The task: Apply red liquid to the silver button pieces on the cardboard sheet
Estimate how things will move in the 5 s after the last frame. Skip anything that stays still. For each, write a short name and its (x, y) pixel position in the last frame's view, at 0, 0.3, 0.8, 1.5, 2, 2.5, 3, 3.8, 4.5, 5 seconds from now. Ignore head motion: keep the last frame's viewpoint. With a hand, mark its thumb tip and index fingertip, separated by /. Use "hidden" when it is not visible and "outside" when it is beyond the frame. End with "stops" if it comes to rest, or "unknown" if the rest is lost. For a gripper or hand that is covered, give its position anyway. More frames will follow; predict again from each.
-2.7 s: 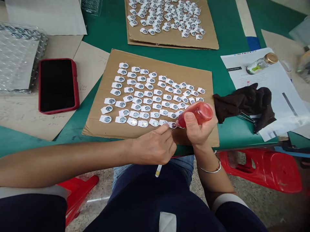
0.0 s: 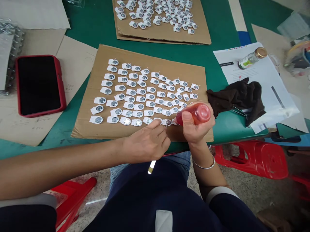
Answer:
red squeeze bottle: (195, 114) (196, 115) (196, 114) (197, 115) (195, 115) (192, 115) (192, 115) (197, 118) (210, 84) (197, 89)
thin metal tweezers with yellow band: (156, 154) (156, 154) (156, 153) (153, 146) (151, 141) (148, 130) (147, 126) (148, 116) (154, 134) (154, 133)
left hand: (168, 138)/(161, 142) (167, 138)/(160, 142) (167, 137)/(161, 142) (164, 133)/(159, 139) (158, 133)/(156, 138) (161, 128)/(160, 132) (160, 126)/(161, 130) (159, 123)/(163, 124) (162, 123)/(160, 127) (164, 121)/(159, 127)
right hand: (182, 113)/(188, 109) (182, 113)/(188, 110) (182, 113)/(187, 110) (187, 114)/(189, 110) (183, 114)/(187, 111) (181, 115)/(185, 111) (181, 114)/(184, 111) (193, 116)/(192, 111) (207, 78)/(196, 86) (189, 88)/(186, 89)

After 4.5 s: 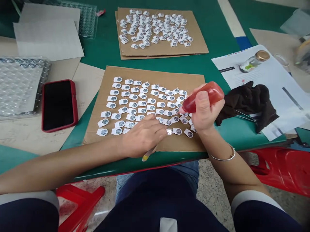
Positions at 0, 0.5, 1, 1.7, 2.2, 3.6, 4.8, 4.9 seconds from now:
red squeeze bottle: (202, 97) (192, 102) (181, 107) (180, 106) (181, 106) (221, 115) (195, 123) (196, 124)
thin metal tweezers with yellow band: (155, 146) (154, 144) (158, 153) (158, 153) (157, 152) (151, 132) stops
left hand: (162, 135)/(161, 138) (164, 133)/(160, 138) (168, 139)/(163, 142) (168, 138)/(163, 141) (166, 137)/(161, 142) (159, 128)/(160, 134) stops
right hand: (198, 93)/(191, 99) (184, 102)/(183, 101) (170, 109)/(173, 107) (169, 107)/(172, 106) (170, 107)/(174, 103) (213, 117)/(219, 107) (184, 122)/(195, 116) (183, 122)/(195, 117)

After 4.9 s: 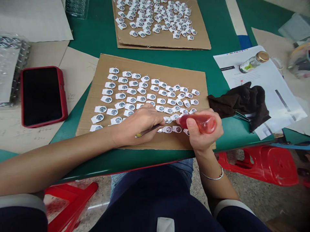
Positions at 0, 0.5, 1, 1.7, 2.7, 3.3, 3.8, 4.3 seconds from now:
red squeeze bottle: (199, 122) (199, 124) (199, 124) (198, 125) (194, 125) (196, 126) (274, 83) hidden
thin metal tweezers with yellow band: (150, 130) (150, 130) (149, 126) (149, 124) (150, 119) (149, 120) (155, 116) (166, 136)
left hand: (158, 126)/(161, 131) (159, 126)/(163, 129) (158, 124)/(162, 128) (162, 123)/(162, 127) (161, 122)/(163, 122) (161, 122)/(162, 122) (176, 118)/(177, 116) (173, 128)/(180, 126)
right hand: (186, 120)/(198, 115) (187, 122)/(198, 116) (186, 123)/(197, 117) (185, 123)/(196, 117) (181, 124)/(192, 116) (187, 125)/(198, 118) (297, 72)/(256, 79) unknown

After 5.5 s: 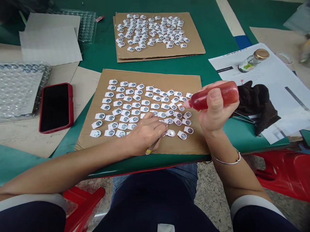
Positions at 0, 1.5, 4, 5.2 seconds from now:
red squeeze bottle: (213, 96) (184, 104) (214, 103) (196, 119)
thin metal tweezers with yellow band: (156, 141) (161, 150) (156, 139) (153, 134)
left hand: (162, 132)/(165, 134) (168, 135)/(165, 139) (162, 131)/(163, 135) (159, 129)/(164, 132)
right hand: (210, 91)/(208, 90) (172, 104)/(180, 99) (199, 100)/(203, 98) (186, 115)/(195, 112)

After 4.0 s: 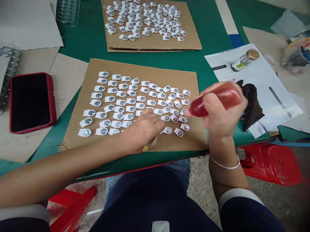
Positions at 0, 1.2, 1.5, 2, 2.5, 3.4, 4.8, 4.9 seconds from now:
red squeeze bottle: (215, 101) (195, 117) (194, 118) (192, 118) (191, 119) (189, 119) (212, 76) (209, 78)
thin metal tweezers with yellow band: (153, 137) (150, 133) (150, 131) (148, 125) (148, 122) (148, 122) (143, 127) (145, 128)
left hand: (160, 129)/(160, 133) (156, 127)/(162, 129) (157, 127)/(161, 130) (159, 123)/(161, 125) (159, 123)/(161, 123) (159, 123)/(161, 123) (157, 119)/(161, 116) (156, 121)/(160, 118)
right hand: (200, 97)/(203, 96) (184, 113)/(193, 109) (183, 114)/(191, 111) (181, 115)/(190, 111) (180, 117)/(190, 111) (179, 118)/(188, 111) (214, 66)/(205, 71) unknown

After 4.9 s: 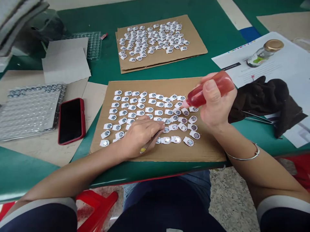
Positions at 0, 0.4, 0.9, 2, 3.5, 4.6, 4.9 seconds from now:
red squeeze bottle: (210, 86) (198, 95) (184, 102) (178, 105) (179, 104) (182, 107) (186, 105)
thin metal tweezers with yellow band: (152, 139) (154, 139) (157, 143) (159, 150) (158, 148) (155, 140) (153, 138)
left hand: (163, 131)/(166, 128) (159, 132)/(163, 132) (161, 132)/(160, 137) (164, 135)/(161, 139) (162, 133)/(160, 139) (156, 132)/(157, 137) (156, 131)/(159, 135)

